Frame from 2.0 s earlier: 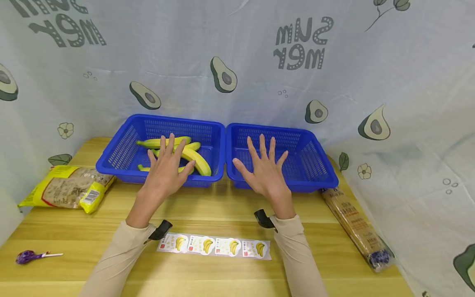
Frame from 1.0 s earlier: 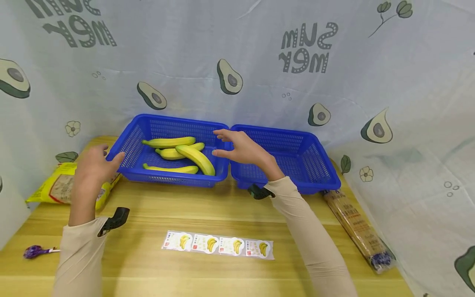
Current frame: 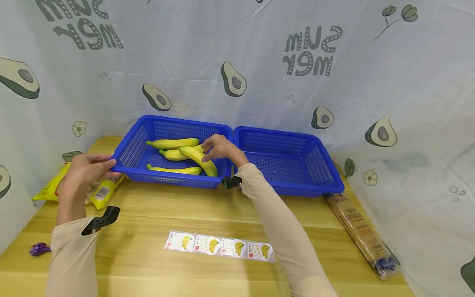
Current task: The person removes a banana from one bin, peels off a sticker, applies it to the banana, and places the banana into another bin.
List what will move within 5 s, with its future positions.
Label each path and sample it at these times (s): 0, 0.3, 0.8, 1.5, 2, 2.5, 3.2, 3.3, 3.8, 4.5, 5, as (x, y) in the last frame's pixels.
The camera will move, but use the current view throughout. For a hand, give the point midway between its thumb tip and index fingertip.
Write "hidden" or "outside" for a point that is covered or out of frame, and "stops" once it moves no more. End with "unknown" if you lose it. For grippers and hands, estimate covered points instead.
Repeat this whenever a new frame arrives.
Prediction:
yellow banana: (202, 158) (202, 158) (201, 159) (197, 160) (192, 164) (191, 164) (192, 152) (192, 149) (197, 146) (206, 161) (218, 176)
right hand: (208, 154) (208, 155) (210, 157) (205, 156) (203, 163) (203, 162) (203, 145) (204, 143) (211, 138) (221, 153) (234, 171)

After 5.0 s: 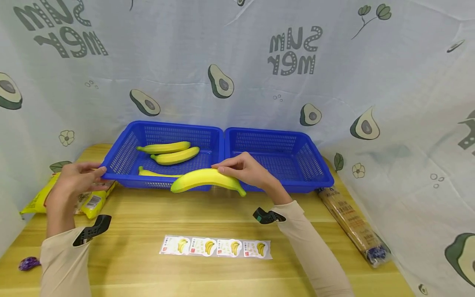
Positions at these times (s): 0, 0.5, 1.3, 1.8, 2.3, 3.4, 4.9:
yellow banana: (209, 177) (220, 193) (229, 217) stops
left hand: (106, 167) (106, 167) (106, 167) (106, 167) (107, 167) (113, 168) (202, 226)
right hand: (225, 171) (235, 187) (244, 211) stops

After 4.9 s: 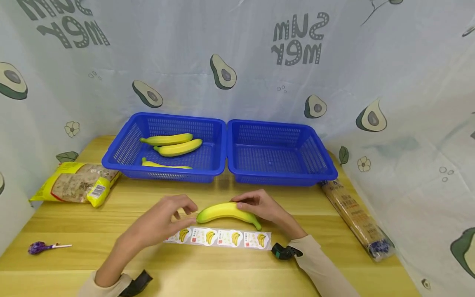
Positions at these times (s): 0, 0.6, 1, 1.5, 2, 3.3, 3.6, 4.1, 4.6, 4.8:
white banana-picture sticker: (256, 240) (256, 240) (256, 240) (251, 249) (252, 250) (245, 223) (244, 223) (244, 224) (248, 226) (249, 226)
backing strip with banana stickers: (216, 238) (216, 238) (214, 245) (210, 250) (211, 256) (208, 230) (209, 228) (208, 229) (211, 231) (210, 235)
left hand: (203, 217) (240, 245) (238, 246) (235, 251) (238, 254) (232, 222) (232, 221) (230, 223) (227, 230) (229, 232)
right hand: (243, 205) (243, 204) (244, 205) (244, 205) (244, 204) (243, 223) (243, 225) (244, 226) stops

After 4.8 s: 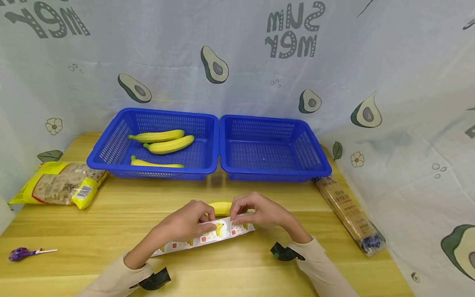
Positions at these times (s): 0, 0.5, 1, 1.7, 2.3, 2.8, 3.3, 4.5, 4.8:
white banana-picture sticker: (242, 226) (243, 229) (243, 233) (240, 231) (239, 228) (233, 219) (231, 216) (229, 212) (227, 209)
backing strip with banana stickers: (203, 236) (207, 248) (207, 254) (206, 257) (206, 257) (209, 267) stops
left hand: (222, 232) (227, 241) (226, 247) (224, 254) (225, 264) (227, 263) (232, 257) (225, 214) (223, 211)
right hand: (240, 225) (241, 226) (242, 228) (242, 225) (240, 222) (232, 214) (230, 210) (230, 206) (234, 205)

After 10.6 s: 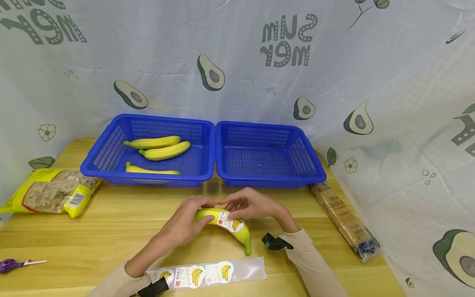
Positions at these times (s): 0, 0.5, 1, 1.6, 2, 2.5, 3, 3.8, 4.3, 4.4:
yellow banana: (226, 219) (230, 221) (238, 222) (248, 204) (249, 187) (247, 163) (245, 150) (240, 143) (236, 145) (234, 146)
white banana-picture sticker: (231, 222) (233, 223) (241, 224) (251, 206) (252, 188) (250, 165) (248, 150) (243, 143) (237, 144) (236, 145)
left hand: (223, 213) (218, 196) (220, 188) (229, 184) stops
right hand: (232, 214) (236, 216) (244, 216) (256, 197) (259, 178) (259, 155) (256, 143) (251, 136) (246, 139) (245, 140)

